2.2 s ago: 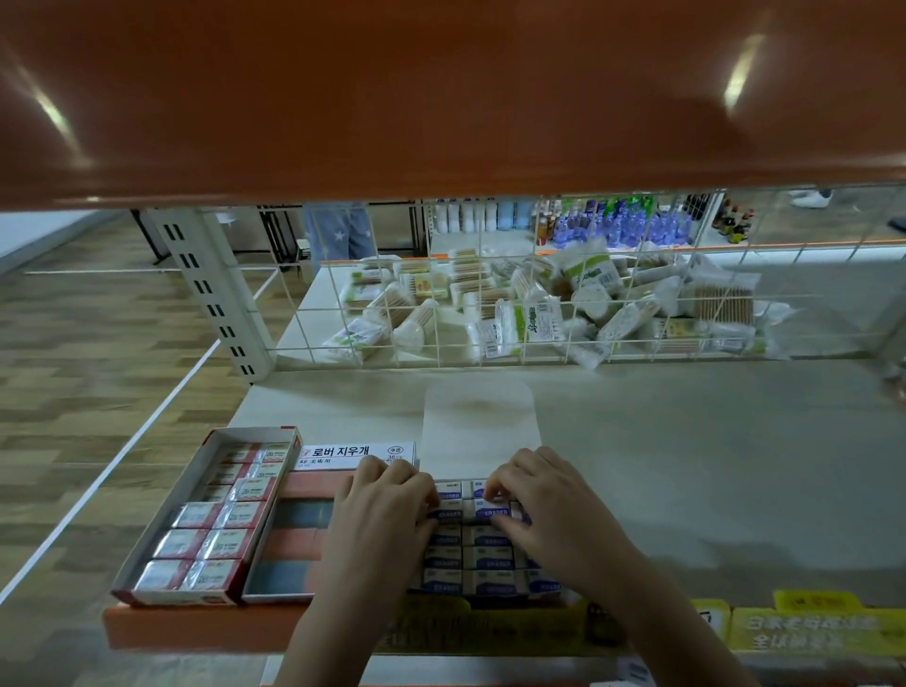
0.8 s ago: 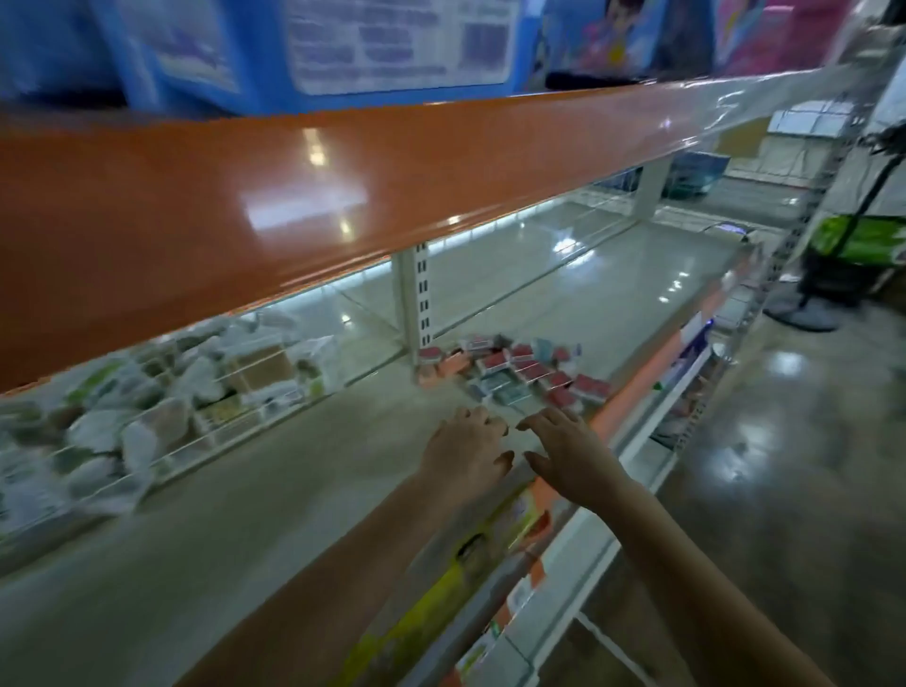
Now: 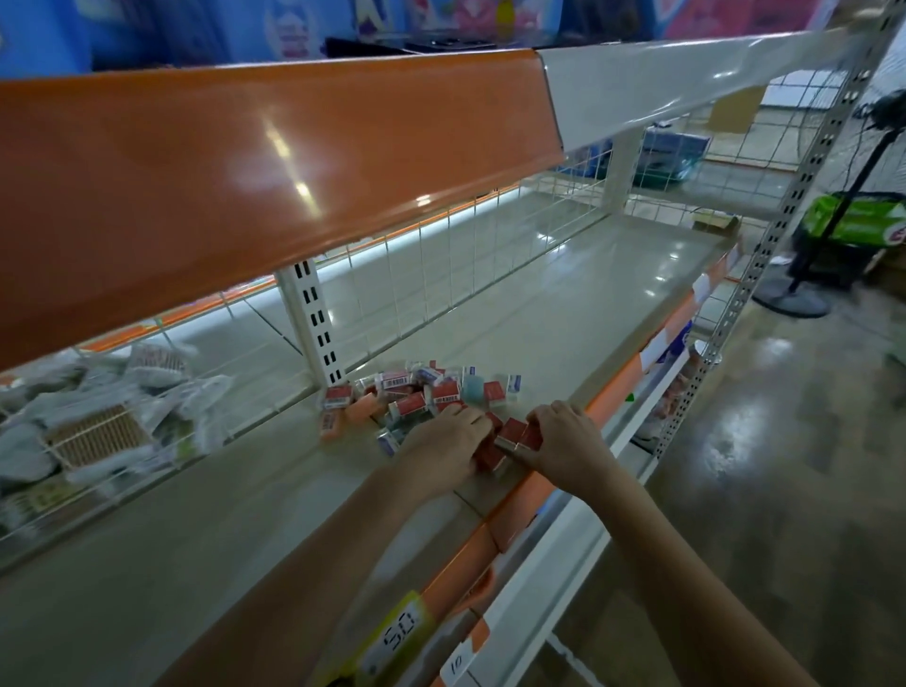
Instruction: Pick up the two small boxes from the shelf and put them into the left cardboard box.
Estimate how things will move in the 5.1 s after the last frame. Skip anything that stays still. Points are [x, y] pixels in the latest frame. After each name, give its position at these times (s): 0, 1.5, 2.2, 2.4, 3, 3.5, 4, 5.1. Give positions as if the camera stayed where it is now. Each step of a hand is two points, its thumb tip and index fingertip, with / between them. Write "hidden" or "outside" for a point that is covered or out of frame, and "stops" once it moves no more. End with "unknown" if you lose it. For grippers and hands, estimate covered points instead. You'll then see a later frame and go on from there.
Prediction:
small red-and-white eraser box: [490, 455] [428, 455] [418, 467] [391, 482] [179, 639] outside hidden hidden
small red-and-white eraser box: [518, 436] [468, 431] [455, 443] [436, 460] [262, 592] outside hidden hidden
left hand: [478, 449]/[489, 423] [406, 446]/[419, 454] [423, 465]/[427, 452] [409, 501]/[402, 473] [196, 647]/[198, 601] outside unknown
right hand: [499, 440]/[528, 418] [482, 448]/[465, 430] [463, 439]/[456, 453] [447, 458]/[438, 466] [288, 567]/[280, 557] outside outside unknown

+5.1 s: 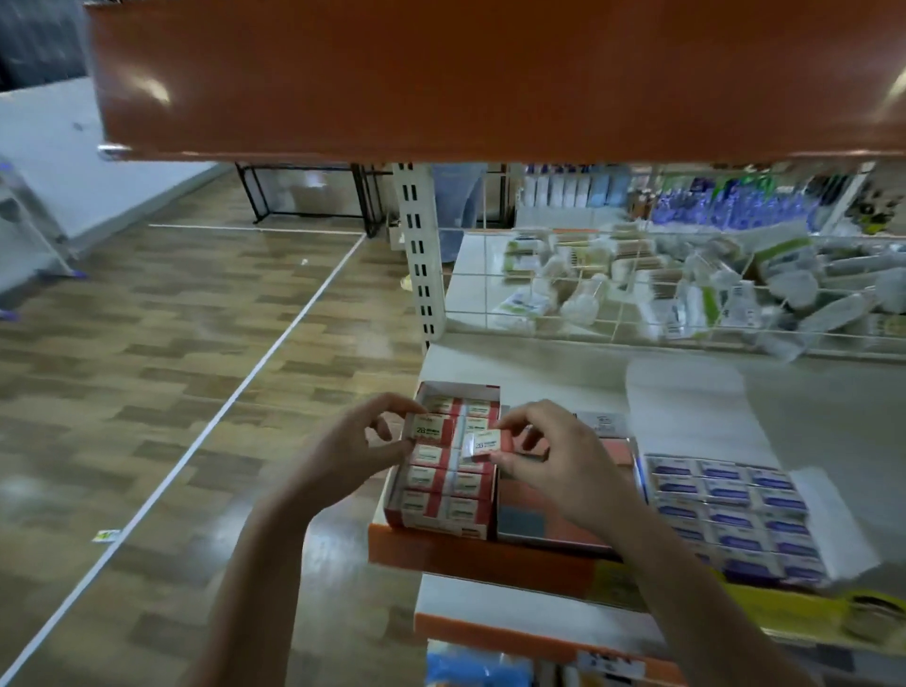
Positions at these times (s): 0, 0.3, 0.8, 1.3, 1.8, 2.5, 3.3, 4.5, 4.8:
small red-and-white eraser box: [429, 428] [388, 423] [374, 435] [429, 412] [472, 415] hidden hidden hidden hidden
small red-and-white eraser box: [488, 442] [428, 426] [430, 432] [428, 435] hidden hidden hidden hidden hidden
left hand: [411, 446]/[423, 412] [374, 440]/[383, 409] [359, 453]/[367, 423] [421, 423]/[429, 394] [470, 420]/[483, 398] [620, 395]/[620, 365] outside outside outside
right hand: [488, 451]/[491, 426] [433, 430]/[433, 409] [432, 432]/[440, 416] [471, 410]/[470, 400] [493, 418]/[499, 404] [619, 411]/[629, 375] outside outside outside

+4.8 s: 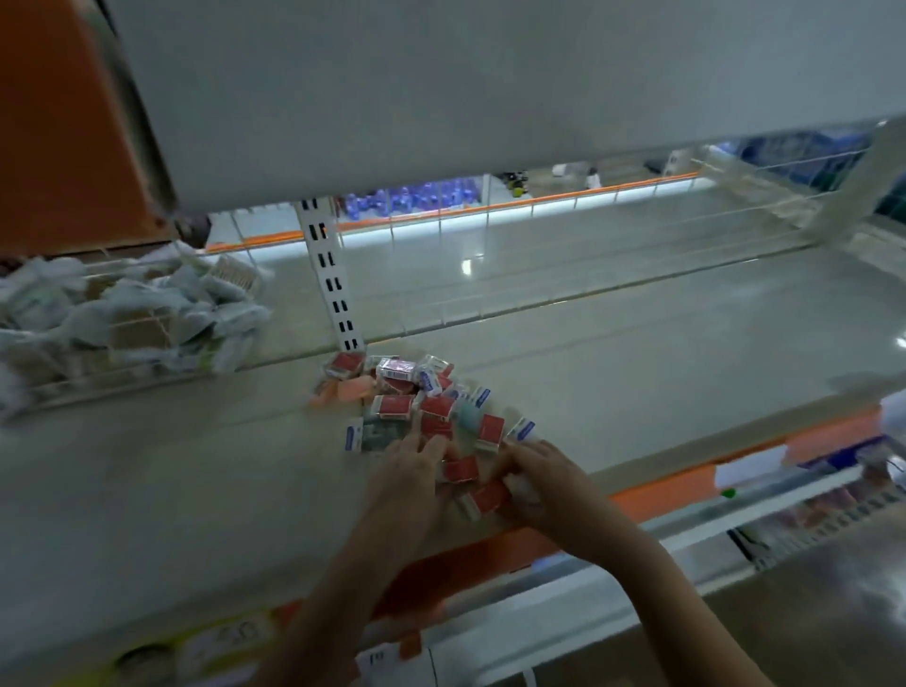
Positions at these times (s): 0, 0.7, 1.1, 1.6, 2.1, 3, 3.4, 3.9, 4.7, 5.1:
small red-and-white eraser box: [459, 469] [433, 462] [430, 478] [308, 526] [209, 646] outside hidden hidden outside outside
small red-and-white eraser box: [486, 499] [475, 461] [471, 464] [329, 523] [196, 644] outside hidden hidden outside outside
left hand: [466, 467]/[459, 441] [420, 450]/[429, 455] [413, 480]/[428, 476] [298, 521]/[314, 505] [224, 638]/[246, 597] outside unknown
right hand: [494, 493]/[491, 473] [487, 452]/[482, 466] [479, 456]/[474, 468] [369, 498]/[352, 499] [270, 616]/[258, 580] outside unknown

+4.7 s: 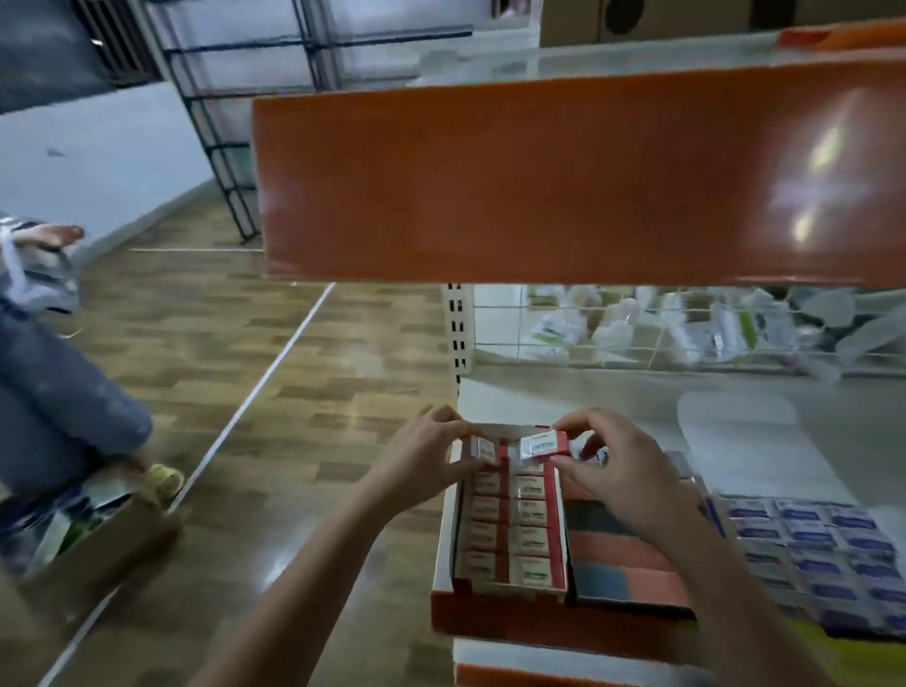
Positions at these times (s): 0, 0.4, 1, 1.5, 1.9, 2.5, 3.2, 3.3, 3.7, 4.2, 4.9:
small red-and-white eraser box: [544, 443] [538, 454] [531, 440] [497, 439] [485, 439] hidden hidden hidden hidden hidden hidden
left hand: [487, 460]/[490, 428] [491, 464]/[499, 436] [487, 465]/[498, 435] [519, 585]/[540, 547] [521, 595]/[537, 553] [725, 457]/[717, 440] outside outside outside outside outside
right hand: [548, 459]/[551, 433] [541, 470]/[546, 444] [531, 450]/[533, 423] [504, 440]/[505, 419] [493, 437]/[495, 427] [744, 469]/[741, 435] outside outside outside outside outside

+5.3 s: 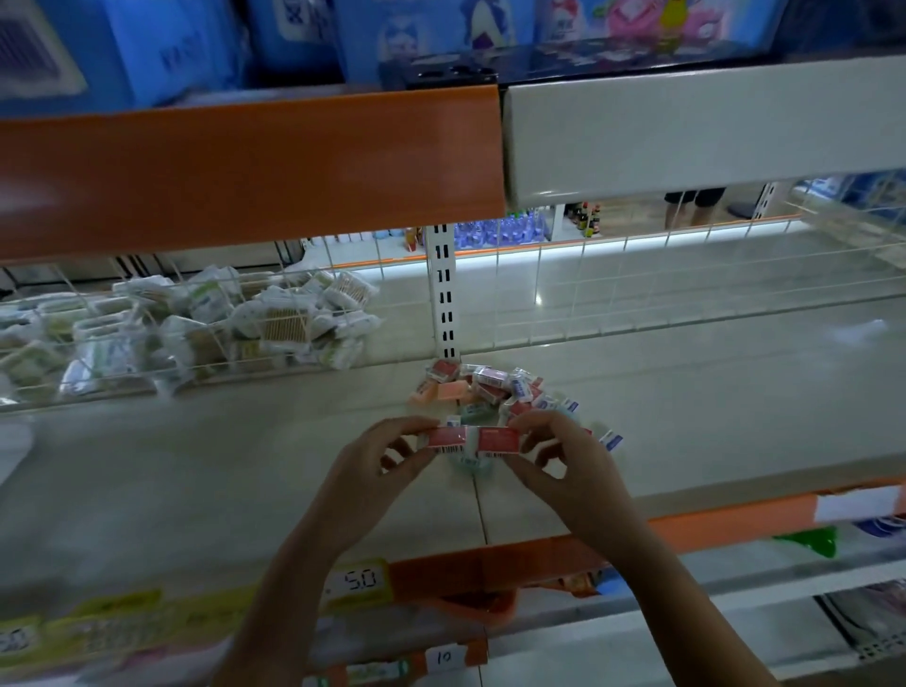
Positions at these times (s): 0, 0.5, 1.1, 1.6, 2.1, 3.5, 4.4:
small red-and-white eraser box: [444, 438] [412, 468] [8, 613] outside outside outside outside
small red-and-white eraser box: [495, 441] [457, 454] [95, 571] outside outside outside outside
left hand: [429, 447]/[441, 422] [386, 453]/[399, 485] outside outside outside outside outside
right hand: [503, 460]/[509, 436] [469, 441]/[467, 458] [113, 540]/[107, 572] outside outside outside outside

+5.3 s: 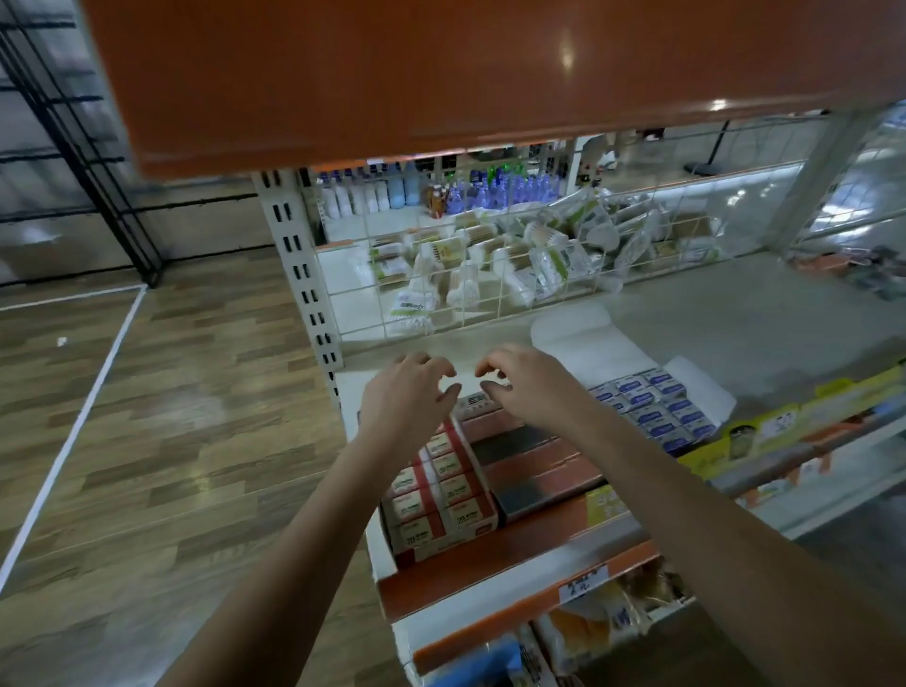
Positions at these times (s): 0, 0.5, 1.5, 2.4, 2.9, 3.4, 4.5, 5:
small red-and-white eraser box: hidden hidden hidden hidden outside outside outside [707, 462]
small red-and-white eraser box: hidden hidden outside outside outside outside outside [715, 421]
left hand: [461, 375]/[456, 360] [727, 365]/[699, 344] outside [905, 263]/[882, 254] outside outside [890, 434]/outside [699, 452]/[691, 472]
right hand: [479, 379]/[474, 368] [751, 364]/[751, 338] outside outside outside outside outside [697, 406]/[710, 408]

